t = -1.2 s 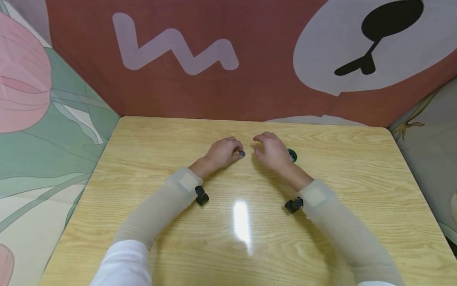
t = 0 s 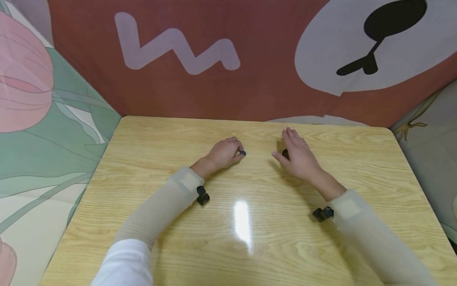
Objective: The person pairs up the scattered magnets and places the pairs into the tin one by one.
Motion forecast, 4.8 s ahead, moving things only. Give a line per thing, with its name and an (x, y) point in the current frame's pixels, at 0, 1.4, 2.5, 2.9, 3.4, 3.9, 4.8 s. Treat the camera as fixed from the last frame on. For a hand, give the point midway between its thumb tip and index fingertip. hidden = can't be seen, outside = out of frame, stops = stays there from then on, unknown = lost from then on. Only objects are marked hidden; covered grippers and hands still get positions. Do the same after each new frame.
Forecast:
small dark magnet pair: (243, 153) (243, 153) (243, 152) (247, 149) (254, 144) (265, 144) (281, 147)
left hand: (244, 154) (245, 154) (245, 153) (248, 150) (255, 146) (266, 145) (283, 148)
right hand: (281, 142) (293, 153) unknown

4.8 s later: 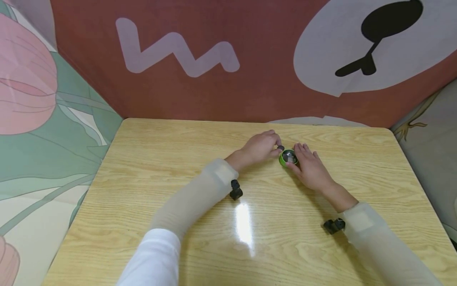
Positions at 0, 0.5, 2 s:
left hand: (283, 149) (289, 150) (293, 155)

